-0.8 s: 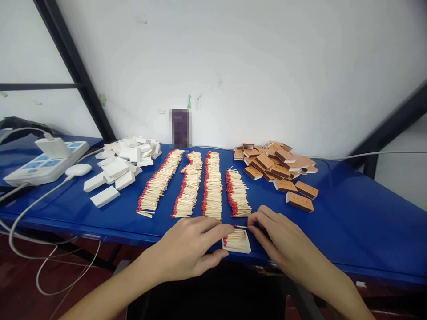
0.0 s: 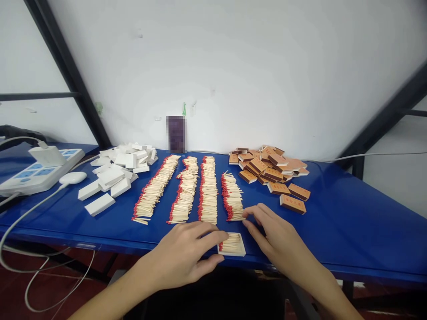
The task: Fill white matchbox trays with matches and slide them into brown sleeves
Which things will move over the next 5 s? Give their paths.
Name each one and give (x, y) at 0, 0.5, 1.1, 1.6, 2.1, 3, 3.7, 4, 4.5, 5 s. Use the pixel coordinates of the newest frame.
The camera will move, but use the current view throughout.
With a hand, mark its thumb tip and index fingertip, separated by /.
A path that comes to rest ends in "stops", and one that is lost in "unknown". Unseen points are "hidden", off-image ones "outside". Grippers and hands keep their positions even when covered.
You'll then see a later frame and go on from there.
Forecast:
red-tipped match: (236, 220) (234, 219) (231, 239) hidden hidden hidden hidden hidden hidden hidden
red-tipped match: hidden hidden hidden (235, 220) (234, 222) (235, 228) (232, 239) (230, 240) hidden hidden
right hand: (247, 218)/(243, 219) (244, 214)/(240, 220) (241, 242)/(243, 255) (245, 220)/(243, 226) (242, 220)/(239, 224) (244, 228)/(243, 234) (242, 242)/(245, 253) (238, 241)/(241, 253) (244, 223)/(240, 228) (243, 223)/(238, 227)

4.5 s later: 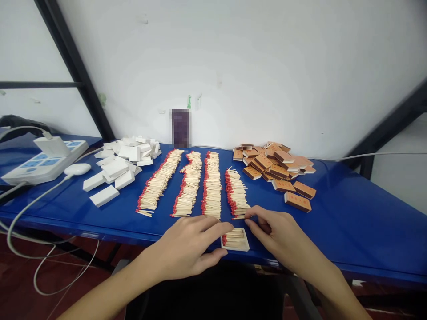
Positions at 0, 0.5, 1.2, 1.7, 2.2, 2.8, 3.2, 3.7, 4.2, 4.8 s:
red-tipped match: (240, 217) (239, 218) (234, 233) hidden hidden hidden hidden hidden hidden hidden
red-tipped match: hidden hidden hidden (242, 216) (242, 221) (233, 233) hidden hidden hidden hidden
red-tipped match: hidden hidden hidden hidden hidden hidden (241, 214) (241, 223) (237, 226) hidden
right hand: (248, 219)/(243, 224) (247, 219)/(242, 222) (241, 235)/(244, 248) (250, 216)/(245, 218) (249, 218)/(249, 225) (240, 233)/(239, 241) (251, 215)/(245, 217) (248, 222)/(250, 231) (244, 225)/(243, 233) (247, 219)/(245, 227)

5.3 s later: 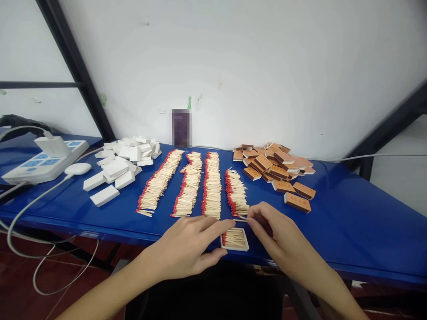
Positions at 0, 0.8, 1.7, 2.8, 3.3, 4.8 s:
white matchbox tray: (235, 239) (234, 239) (233, 236) (233, 237) (232, 237) (231, 231)
left hand: (223, 249)/(234, 226) (222, 250)/(234, 227) (223, 247)/(232, 227) (222, 245)/(232, 230) (221, 247)/(231, 233) (218, 241)/(228, 224)
right hand: (248, 218)/(250, 228) (244, 220)/(243, 227) (248, 214)/(247, 218) (250, 215)/(252, 223) (250, 216)/(251, 221) (248, 220)/(247, 223)

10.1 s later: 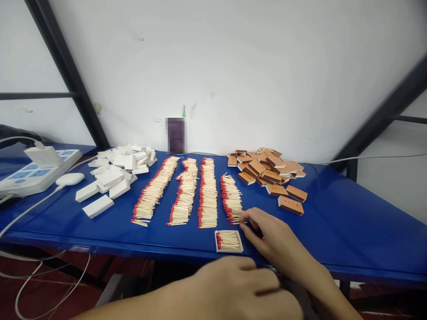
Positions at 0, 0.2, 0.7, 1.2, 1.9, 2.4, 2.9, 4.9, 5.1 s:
brown matchbox sleeve: (291, 205) (291, 205) (291, 205) (289, 202) (268, 233) (251, 243) (236, 248) hidden hidden
red-tipped match: (236, 220) (236, 221) (227, 237) hidden hidden hidden hidden hidden hidden
right hand: (244, 223)/(243, 229) (244, 222)/(245, 230) (235, 243)/(236, 254) (283, 203)/(287, 210) (263, 237)/(254, 220) (247, 253)/(238, 237) (236, 262)/(225, 247) unknown

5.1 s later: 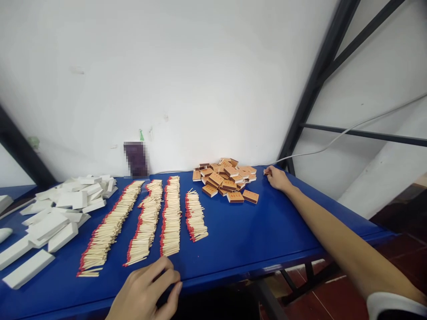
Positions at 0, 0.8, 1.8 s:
left hand: (175, 278)/(182, 286) (176, 277)/(183, 282) (29, 259)/(23, 253)

